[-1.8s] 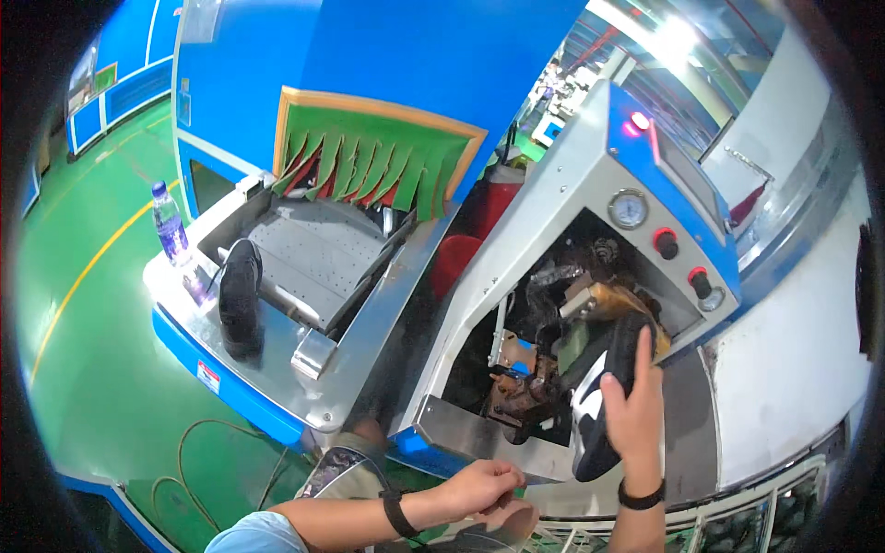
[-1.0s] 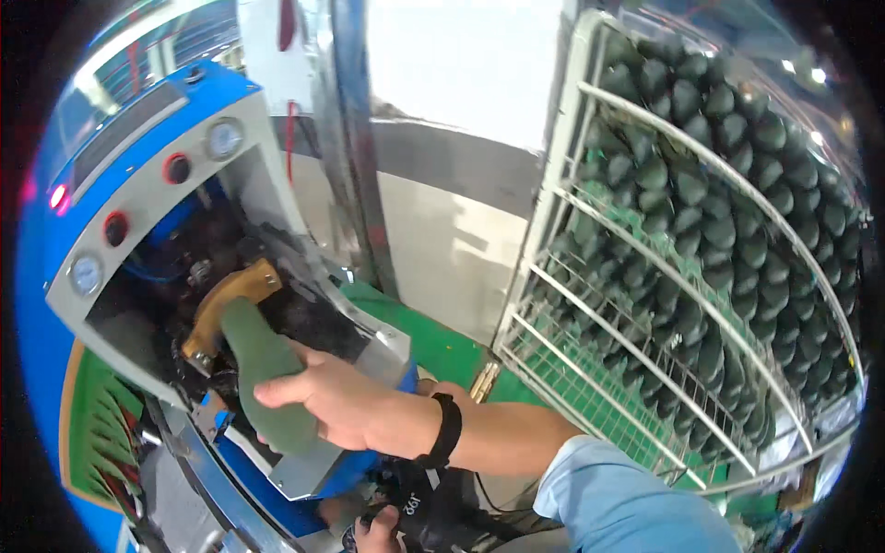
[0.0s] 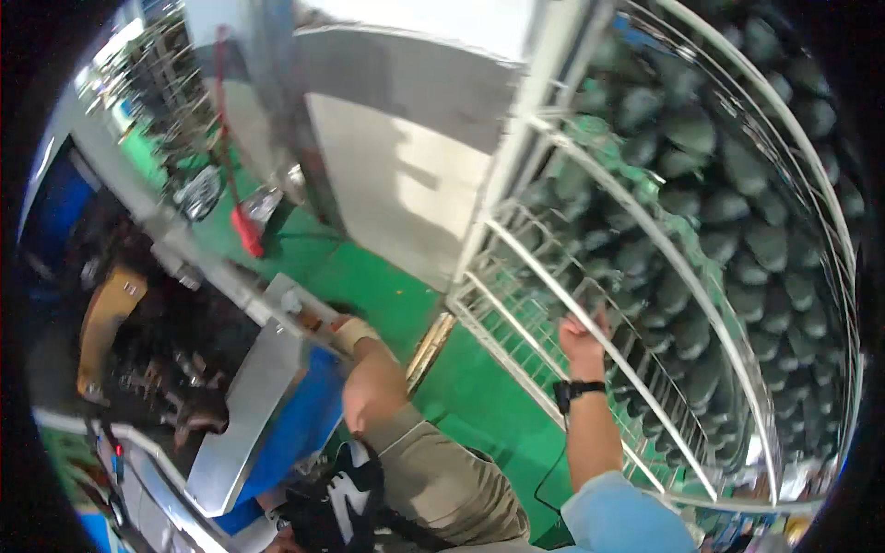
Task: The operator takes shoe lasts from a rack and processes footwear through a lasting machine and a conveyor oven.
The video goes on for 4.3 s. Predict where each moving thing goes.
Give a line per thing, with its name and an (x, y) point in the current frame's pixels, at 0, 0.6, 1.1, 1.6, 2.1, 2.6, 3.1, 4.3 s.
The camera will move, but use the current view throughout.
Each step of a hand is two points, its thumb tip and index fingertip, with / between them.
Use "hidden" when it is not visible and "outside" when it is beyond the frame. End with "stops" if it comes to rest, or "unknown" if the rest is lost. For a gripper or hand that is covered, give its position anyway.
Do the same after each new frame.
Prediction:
black sneaker with white logo: (340, 500) outside hidden hidden hidden hidden hidden hidden
black sneaker with white logo: hidden (97, 481) (97, 481) (97, 481) (97, 481) (105, 495) outside (149, 362)
left hand: outside/(300, 542) outside unknown
right hand: (603, 306)/(588, 304) (426, 346)/(442, 370) (340, 416)/(337, 406) (352, 411)/(347, 404) (368, 425)/(369, 417) (331, 440)/(331, 432) outside/(235, 469) (104, 391)/(92, 300)

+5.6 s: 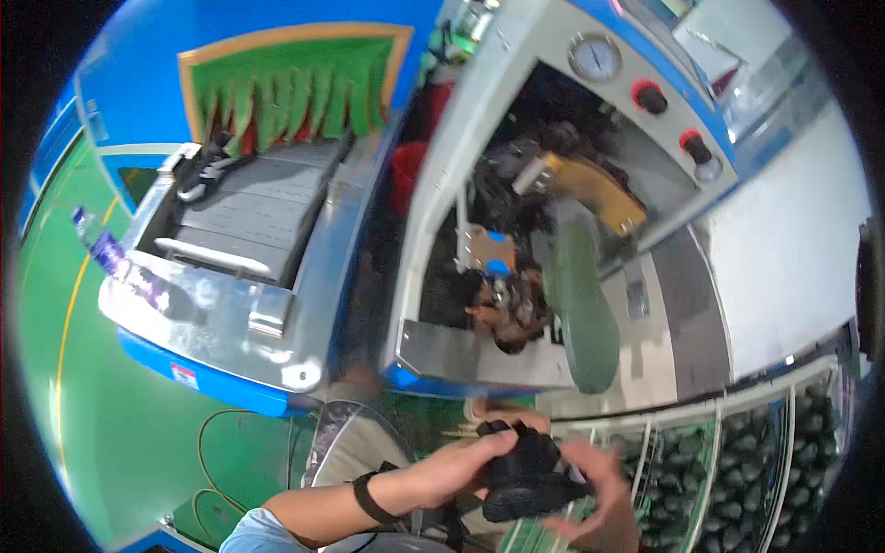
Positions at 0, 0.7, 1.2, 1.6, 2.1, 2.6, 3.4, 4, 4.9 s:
black sneaker with white logo: (528, 474) (453, 454) (462, 430) (481, 434) (474, 433) hidden hidden (168, 281) (168, 281)
green shoe last: (581, 304) (600, 499) outside outside outside hidden hidden hidden hidden
black sneaker with white logo: (206, 173) hidden hidden hidden hidden hidden (218, 164) (279, 158) (534, 468)
green shoe last: hidden hidden hidden hidden hidden hidden hidden (292, 141) (494, 418)
left hand: (509, 431)/(529, 453) (445, 438)/(434, 436) (480, 430)/(448, 409) (497, 442)/(460, 409) (484, 441)/(450, 414) (282, 386)/(270, 358) (235, 162)/(214, 150) (279, 206)/(243, 162) (495, 511)/(480, 507)
right hand: (541, 521)/(584, 428) (616, 536)/(603, 513) outside outside outside outside (541, 466)/(548, 448) (476, 445)/(482, 418) (551, 442)/(539, 416)

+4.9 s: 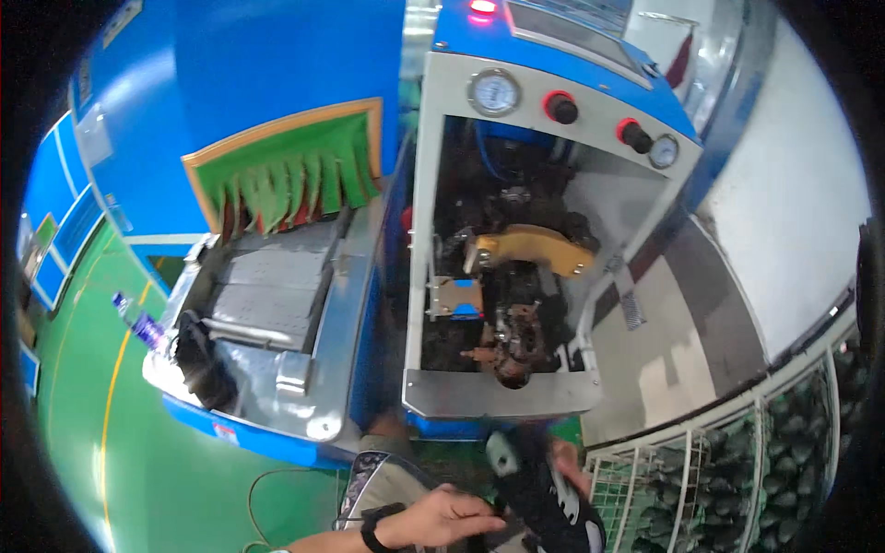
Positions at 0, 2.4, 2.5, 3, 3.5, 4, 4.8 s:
black sneaker with white logo: (202, 361) hidden hidden hidden hidden (199, 342) hidden
black sneaker with white logo: (546, 498) (465, 502) (487, 501) (564, 536) (420, 507) (217, 351) hidden
green shoe last: (502, 453) (583, 430) (615, 522) hidden hidden hidden hidden
left hand: (498, 541)/(485, 538) (423, 471)/(435, 467) (457, 484)/(456, 467) outside/(527, 532) (337, 484)/(343, 477) (218, 367)/(210, 376) unknown
right hand: (559, 470)/(550, 446) (570, 501)/(614, 457) outside/(620, 549) unknown

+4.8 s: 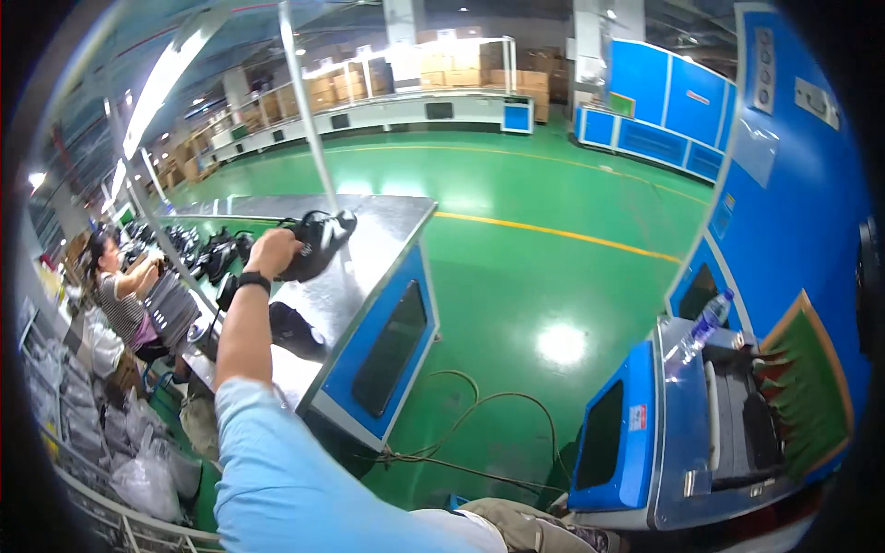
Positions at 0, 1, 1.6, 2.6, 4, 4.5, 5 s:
black sneaker with white logo: (761, 429) (757, 426) (719, 508) outside hidden hidden outside
left hand: (300, 245)/(290, 245) (745, 431)/(756, 401) (675, 523)/(698, 492) outside outside outside outside

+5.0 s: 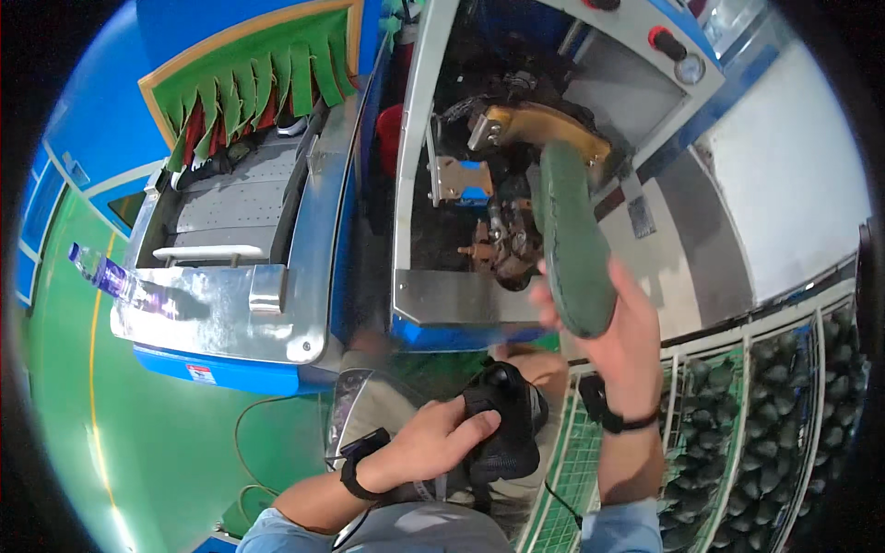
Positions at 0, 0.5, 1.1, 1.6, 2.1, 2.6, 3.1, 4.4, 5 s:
black sneaker with white logo: (501, 422) (471, 429) (462, 409) (448, 418) (154, 266) (172, 298) stops
green shoe last: (574, 242) (592, 433) (634, 496) (640, 494) hidden hidden hidden hidden hidden
black sneaker with white logo: (207, 167) (207, 167) (207, 167) (207, 167) (207, 167) (207, 167) (222, 164) (564, 399) (596, 225)
left hand: (498, 417)/(482, 429) (457, 429)/(452, 418) (439, 397)/(431, 377) (417, 408)/(411, 386) (170, 309)/(155, 291) (178, 184)/(169, 192) (208, 178)/(194, 182) (529, 469)/(525, 470) (511, 298)/(512, 317)
right hand: (629, 266)/(575, 250) (609, 465)/(594, 457) (628, 509)/(630, 497) (643, 512)/(642, 504) (601, 447)/(594, 437) (556, 385)/(556, 380) (539, 379)/(537, 372) (584, 392)/(565, 366) (573, 203)/(579, 141)

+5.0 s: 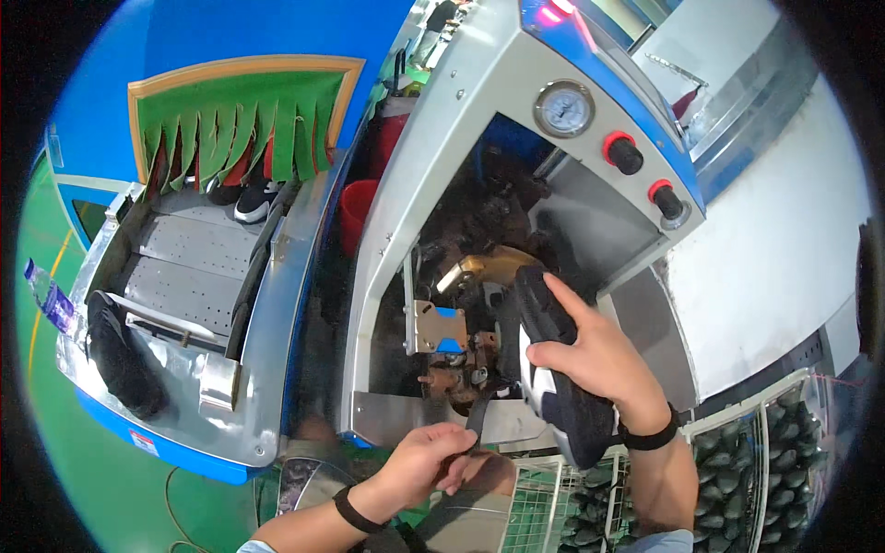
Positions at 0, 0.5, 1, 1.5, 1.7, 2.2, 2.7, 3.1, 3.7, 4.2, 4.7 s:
black sneaker with white logo: (556, 366) (549, 348) (575, 431) (473, 535) (442, 544) (427, 501) (419, 481) (411, 495) (381, 543) (360, 534) (330, 543)
green shoe last: hidden hidden (533, 348) (547, 383) (551, 385) (558, 552) (590, 545) (590, 542) hidden hidden hidden
left hand: (468, 430)/(469, 446) (469, 422)/(475, 442) (504, 490)/(512, 483) (440, 527)/(431, 524) (412, 523)/(408, 510) (372, 471)/(382, 471) (361, 468)/(355, 443) (354, 468)/(351, 451) (375, 541)/(354, 529) (352, 546)/(343, 534) outside/(297, 549)
right hand: (539, 351)/(551, 282) (547, 318)/(566, 259) (576, 455)/(632, 415) (569, 411)/(538, 388) (564, 447)/(558, 388) outside (586, 547)/(587, 540) (586, 551)/(584, 547) (562, 478)/(561, 473) (523, 271)/(507, 243) (531, 311)/(535, 260)

